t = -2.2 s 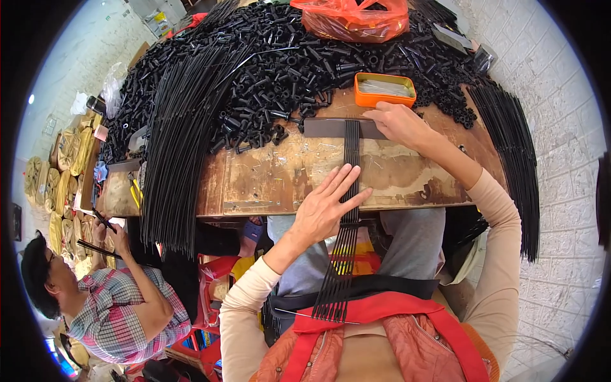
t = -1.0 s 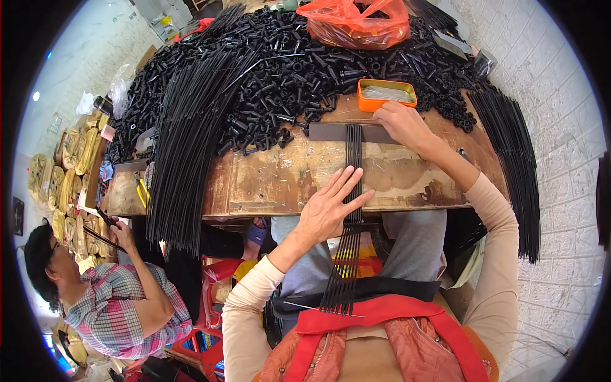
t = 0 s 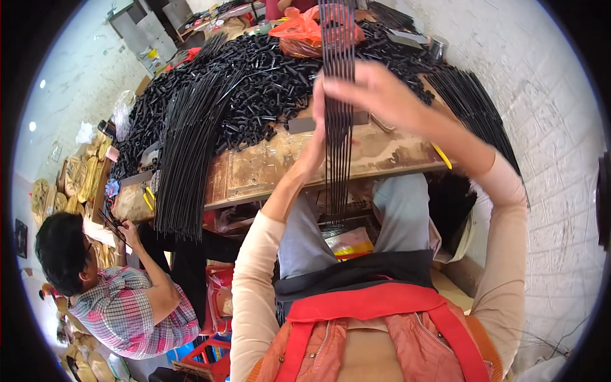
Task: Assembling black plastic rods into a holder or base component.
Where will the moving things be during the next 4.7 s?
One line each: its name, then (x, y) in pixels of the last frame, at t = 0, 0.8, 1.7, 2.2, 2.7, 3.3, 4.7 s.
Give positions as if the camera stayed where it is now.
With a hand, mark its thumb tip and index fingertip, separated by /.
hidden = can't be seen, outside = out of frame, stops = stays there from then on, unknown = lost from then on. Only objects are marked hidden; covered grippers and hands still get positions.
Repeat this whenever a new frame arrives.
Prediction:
bundle of thin black rods: (338, 115) (411, 135) (354, 194) (347, 180) (347, 184) (339, 192) (362, 272)
long black plastic sleeve: hidden hidden hidden hidden (278, 106) (295, 147) (294, 206)
short black plastic hub: hidden hidden hidden hidden hidden (302, 145) (310, 193)
left hand: (326, 121)/(350, 136) (341, 119)/(338, 96) (323, 213)/(327, 203) (261, 122)/(264, 116) (284, 114)/(278, 102) (308, 153)/(304, 148) (307, 197)/(309, 191)
right hand: (330, 94)/(323, 107) (349, 45)/(349, 63) (348, 203)/(345, 207) (339, 188)/(341, 189) (337, 186)/(340, 188) (340, 186)/(333, 191) (341, 237)/(340, 238)

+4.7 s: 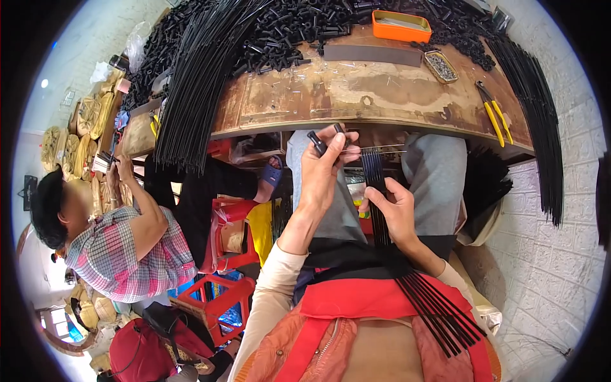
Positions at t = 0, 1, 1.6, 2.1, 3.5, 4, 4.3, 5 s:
long black plastic sleeve: (318, 144) (325, 159) (322, 154) (323, 157) (325, 159) (325, 158) (324, 162) (322, 168)
short black plastic hub: (340, 132) (347, 145) (346, 143) (349, 146) (353, 149) stops
thin silver wire: (380, 148) (381, 152) (379, 150) (379, 152) (382, 151) (380, 151) (376, 151) (369, 155)
left hand: (336, 136)/(340, 129) (343, 150)/(348, 143) (343, 148)/(346, 134) (344, 152)/(352, 142) (351, 155)/(355, 148) (350, 155)/(354, 146) (351, 158)/(355, 148) (352, 166)/(353, 151)

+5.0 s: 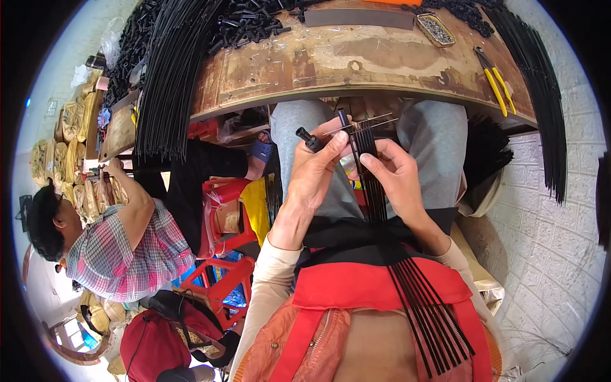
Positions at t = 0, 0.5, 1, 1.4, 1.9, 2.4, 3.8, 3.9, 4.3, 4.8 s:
bundle of thin black rods: (379, 222) (378, 222) (378, 225) (382, 224) (379, 222) (380, 225) (380, 224) (379, 224) (379, 224) (373, 193)
long black plastic sleeve: (309, 139) (316, 141) (325, 141) (354, 106) (350, 98) (353, 96) (347, 104) (346, 104) (343, 105) (342, 92)
short black plastic hub: (345, 119) (344, 123) (352, 121) (355, 123) (359, 125) (361, 125) (357, 132) (355, 132) (353, 131) (352, 122)
thin silver wire: (361, 123) (361, 128) (367, 126) (382, 133) (376, 125) (374, 126) (369, 127) (369, 126) (371, 127) (363, 120)
left hand: (342, 135)/(342, 120) (336, 137)/(352, 131) (344, 132)/(361, 125) (372, 115)/(391, 112) (356, 111)/(357, 95) (355, 109)/(351, 98) (352, 137)/(347, 102) (353, 138)/(342, 99) (349, 140)/(332, 94) (347, 136)/(344, 112)
right hand: (365, 157)/(361, 151) (365, 159)/(356, 152) (367, 161)/(355, 148) (373, 164)/(360, 145) (371, 160)/(359, 142) (373, 161)/(361, 142) (372, 160)/(359, 140) (371, 160)/(358, 141) (369, 160)/(355, 142) (366, 152)/(351, 136)

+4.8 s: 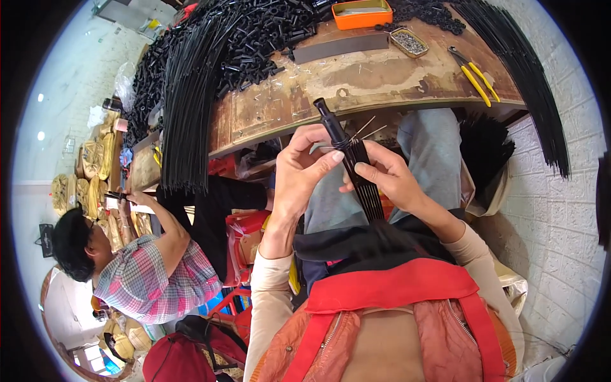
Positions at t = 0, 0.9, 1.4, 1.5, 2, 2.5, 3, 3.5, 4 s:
bundle of thin black rods: (370, 202) (331, 168) (322, 171) (323, 173) (328, 163) (323, 160) (327, 161) stops
long black plastic sleeve: (329, 119) (298, 110) (286, 126) (285, 127) (300, 103) (307, 99) (307, 99) (309, 105) (312, 114)
short black plastic hub: (342, 143) (314, 131) (304, 145) (306, 147) (315, 126) (320, 125) (320, 123) (322, 128) (325, 135)
thin silver wire: (351, 140) (332, 122) (323, 129) (323, 130) (335, 118) (336, 119) (333, 115) (335, 121) (338, 127)
left hand: (340, 156)/(334, 136) (312, 140)/(313, 120) (300, 154)/(301, 129) (299, 152)/(302, 130) (303, 130)/(321, 120) (330, 138)/(321, 128) (326, 132)/(321, 126) (332, 139)/(327, 129) (335, 140)/(328, 134)
right hand: (359, 168)/(345, 156) (334, 155)/(325, 152) (329, 162)/(321, 160) (330, 163)/(322, 162) (338, 151)/(330, 147) (334, 149)/(332, 141) (335, 143)/(331, 137) (334, 149)/(337, 141) (340, 153)/(345, 150)

